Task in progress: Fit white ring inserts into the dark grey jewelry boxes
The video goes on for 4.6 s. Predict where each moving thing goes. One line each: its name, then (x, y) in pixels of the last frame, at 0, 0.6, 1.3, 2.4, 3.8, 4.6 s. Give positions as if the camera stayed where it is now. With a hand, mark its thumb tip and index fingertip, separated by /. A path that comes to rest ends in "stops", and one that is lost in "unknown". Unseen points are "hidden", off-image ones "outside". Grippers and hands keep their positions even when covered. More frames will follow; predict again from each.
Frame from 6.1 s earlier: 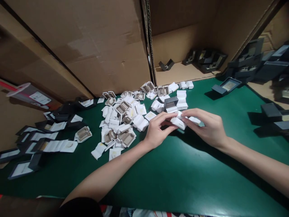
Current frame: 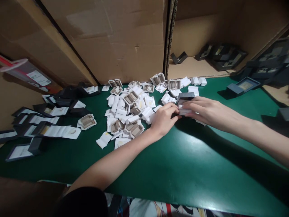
dark grey jewelry box: (186, 99) (189, 100) (195, 103) (193, 105) (185, 99) (186, 103)
left hand: (180, 116)/(180, 115) (175, 110)/(183, 108) (187, 114)/(185, 110) (189, 117)/(183, 114) (180, 118)/(190, 113) (186, 126)/(186, 118)
right hand: (188, 114)/(183, 112) (195, 109)/(186, 111) (194, 112)/(189, 111) (195, 114)/(192, 115) (198, 117)/(187, 114) (205, 98)/(199, 91)

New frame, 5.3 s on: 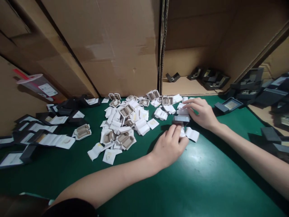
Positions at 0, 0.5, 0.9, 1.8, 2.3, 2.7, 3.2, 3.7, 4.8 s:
white ring insert: (182, 132) hidden hidden hidden hidden hidden hidden hidden (166, 134)
dark grey jewelry box: (181, 124) (183, 138) (171, 129) (164, 123) (165, 125) (164, 125) (164, 125) (165, 124) (166, 132)
white square lid pad: (153, 124) (152, 124) (160, 118) (169, 117) (165, 121) (163, 122) (164, 121) (164, 121) (163, 125)
left hand: (179, 141)/(180, 140) (184, 154)/(185, 154) (170, 152)/(176, 149) (164, 138)/(167, 135) (164, 138)/(169, 132) (166, 137)/(169, 133) (170, 139)/(171, 139) (169, 138)/(170, 135) (161, 125)/(163, 118)
right hand: (188, 109)/(183, 110) (165, 130)/(152, 128) (164, 123)/(159, 121) (175, 114)/(176, 118) (170, 120)/(169, 119) (169, 122)/(170, 122) (168, 121)/(171, 120) (168, 125)/(167, 119) (167, 122)/(164, 115)

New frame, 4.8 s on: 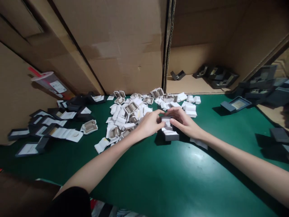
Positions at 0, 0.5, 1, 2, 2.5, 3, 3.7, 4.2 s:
white ring insert: (170, 131) (160, 122) (106, 103) (93, 106) stops
dark grey jewelry box: (170, 130) (159, 116) (102, 99) (91, 104) stops
white square lid pad: (167, 122) (158, 110) hidden hidden hidden hidden hidden hidden
flattened white ring insert: (199, 143) (199, 143) (199, 143) (223, 119) (245, 125) stops
dark grey jewelry box: (236, 105) (236, 105) (236, 105) (236, 105) (236, 105) (211, 107) (180, 109) (180, 111)
white ring insert: hidden hidden hidden hidden (125, 99) (131, 86) (177, 127) (167, 131)
left hand: (164, 122)/(167, 115) (158, 111)/(159, 106) (101, 95)/(100, 92) (121, 101)/(119, 100) (126, 102)/(126, 97) (126, 90)/(130, 81) (175, 135)/(174, 132) (168, 129)/(167, 127)
right hand: (171, 120)/(168, 112) (172, 118)/(169, 114) (168, 122)/(166, 123) (194, 99)/(192, 100) (222, 88)/(226, 89) unknown

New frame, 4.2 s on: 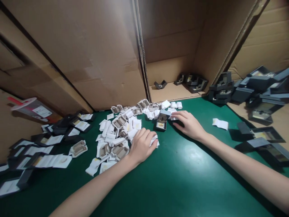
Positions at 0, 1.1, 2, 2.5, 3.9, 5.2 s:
white ring insert: hidden hidden (148, 117) (167, 130) (167, 127) (168, 127)
left hand: (156, 139)/(156, 137) (152, 131)/(155, 130) (147, 110)/(150, 110) (167, 126)/(166, 117) (168, 136)/(167, 135) (172, 141)/(170, 138)
right hand: (176, 122)/(172, 118) (176, 120)/(172, 118) (178, 118)/(174, 116) (172, 132)/(171, 122) (171, 129)/(169, 128) (180, 125)/(173, 119)

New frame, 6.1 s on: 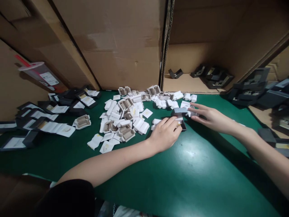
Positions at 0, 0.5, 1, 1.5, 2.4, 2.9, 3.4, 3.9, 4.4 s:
dark grey jewelry box: (179, 118) (180, 118) (179, 117) (179, 115) (182, 114) (183, 113) (184, 114) (184, 117) (183, 118)
white ring insert: (191, 112) (191, 113) (196, 116) (187, 120) (182, 122) (181, 122) stops
left hand: (177, 131)/(179, 129) (176, 131)/(179, 128) (178, 129)/(183, 127) (179, 130)/(178, 131) (174, 126)/(176, 124) (172, 124)/(178, 123) (178, 127)/(177, 125) (174, 126)/(177, 126) (178, 127)/(176, 128)
right hand: (192, 117)/(186, 111) (192, 116)/(191, 111) (199, 122)/(195, 114) (190, 123)/(186, 119) (185, 127)/(179, 121) (190, 121)/(180, 121) (187, 124)/(183, 122) (184, 125)/(182, 126) (185, 126)/(184, 128)

